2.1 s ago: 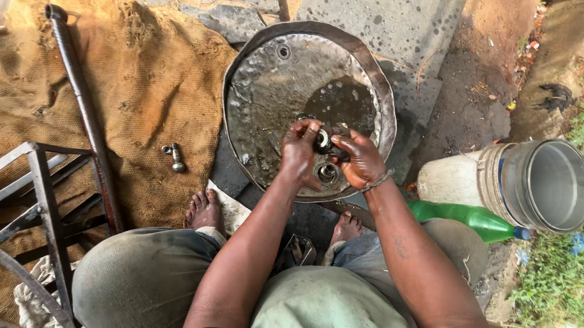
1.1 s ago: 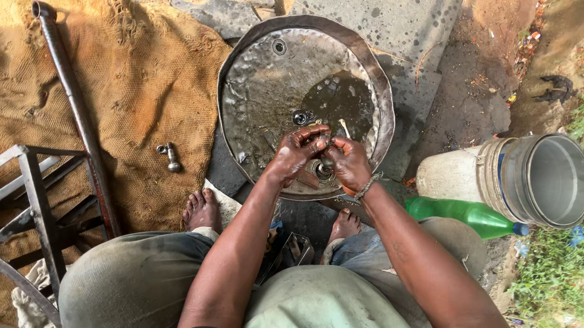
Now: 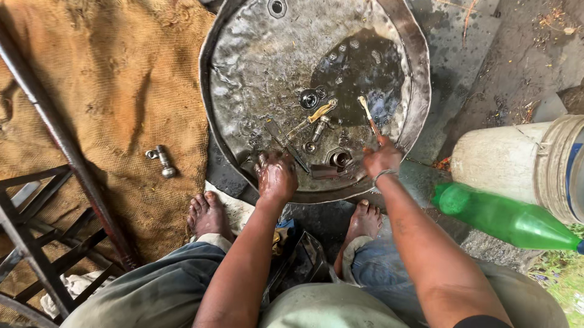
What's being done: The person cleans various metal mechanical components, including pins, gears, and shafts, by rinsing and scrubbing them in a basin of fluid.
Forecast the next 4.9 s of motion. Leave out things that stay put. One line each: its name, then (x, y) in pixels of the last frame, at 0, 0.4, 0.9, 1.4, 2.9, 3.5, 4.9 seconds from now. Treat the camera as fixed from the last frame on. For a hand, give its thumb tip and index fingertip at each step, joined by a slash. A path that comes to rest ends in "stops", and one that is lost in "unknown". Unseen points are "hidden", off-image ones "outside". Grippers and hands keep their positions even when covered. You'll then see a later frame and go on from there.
shallow steel bearing cup: (291, 150) (289, 158) (288, 168) (288, 168) (288, 168) (288, 133) (323, 135)
small dark oily rag: (364, 122) (373, 104) (361, 89) (345, 115) (337, 145) (337, 79) (339, 133)
left hand: (292, 170)/(291, 161) (320, 164)/(321, 148) (331, 169)/(340, 158) (330, 170)/(334, 158) (284, 149)/(282, 147) (288, 128)/(290, 120) (316, 153)/(323, 132)
right hand: (369, 153)/(377, 141) (370, 109)/(366, 94) (359, 96)/(360, 83) (345, 130)/(348, 107) (327, 144)/(336, 144) (341, 104)/(347, 82) (332, 131)/(331, 133)

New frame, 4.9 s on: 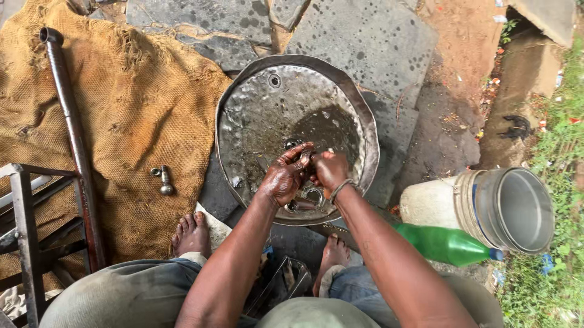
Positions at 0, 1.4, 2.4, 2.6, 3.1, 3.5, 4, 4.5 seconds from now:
shallow steel bearing cup: (306, 159) (302, 154) (317, 158) (317, 163) (319, 161) (305, 152) (312, 155) (284, 144)
small dark oily rag: (317, 159) (305, 137) (335, 174) (333, 176) (334, 176) (336, 165) (327, 167) (334, 156)
left hand: (305, 158)/(310, 146) (305, 156)/(300, 151) (312, 163)/(310, 156) (312, 159)/(311, 158) (320, 165)/(315, 154) (308, 162)/(300, 150) (301, 152)/(303, 161) (287, 143)/(285, 140)
right hand: (312, 157)/(311, 161) (299, 134)/(298, 136) (330, 155)/(324, 153) (327, 154)/(322, 158) (330, 151)/(326, 156) (320, 166)/(317, 145) (306, 173)/(308, 140) (333, 146)/(322, 144)

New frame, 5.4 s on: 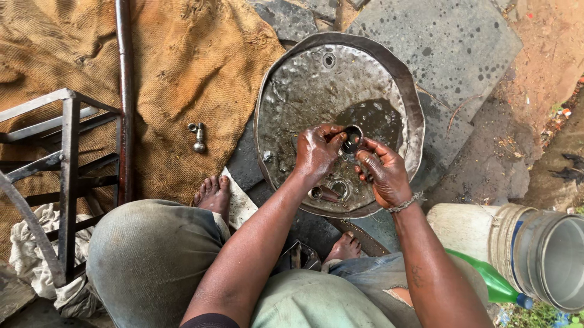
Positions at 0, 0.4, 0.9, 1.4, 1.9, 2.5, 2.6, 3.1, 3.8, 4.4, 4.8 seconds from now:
shallow steel bearing cup: (351, 138) (340, 137) (220, 116) (216, 109) stops
small dark oily rag: (367, 169) (366, 167) (365, 164) (364, 162) (358, 146) (339, 128) (331, 131) (332, 125) (342, 143) (351, 159) (343, 155)
black round bearing race: (329, 130) (329, 130) (329, 130) (329, 130) (329, 130) (329, 130) (329, 130) (329, 130) (338, 144) (347, 157) (335, 149)
left hand: (344, 135)/(344, 130) (308, 143)/(305, 143) (311, 172)/(307, 162) (312, 169)/(306, 163) (306, 170)/(303, 163) (307, 171)/(304, 165) (308, 169)/(305, 164) (305, 168)/(304, 163) (294, 151)/(296, 151) (308, 143)/(314, 142) (327, 126)/(343, 129)
right hand: (359, 155)/(359, 141) (336, 141)/(348, 132) (217, 126)/(221, 102) (358, 158)/(363, 149) (356, 153)/(358, 144) (339, 139)/(343, 125) (330, 141)/(336, 125) (331, 135)/(332, 126) (328, 136)/(327, 128) (354, 153)/(357, 148) (335, 162)/(335, 147)

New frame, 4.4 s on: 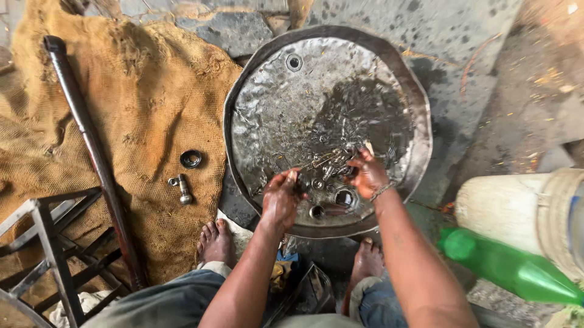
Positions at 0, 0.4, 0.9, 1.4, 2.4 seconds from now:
small dark oily rag: (350, 168) (323, 193) (337, 215) (300, 237) hidden
black round bearing race: (345, 167) (309, 190) (312, 206) (296, 219) hidden
left hand: (291, 174)/(297, 171) (294, 168)/(312, 167) (296, 184)/(317, 185) (281, 181)/(313, 186) (309, 182)/(326, 195)
right hand: (351, 162)/(355, 152) (316, 203)/(311, 185) (328, 224)/(329, 208) (299, 250)/(289, 229) (310, 249)/(305, 242)

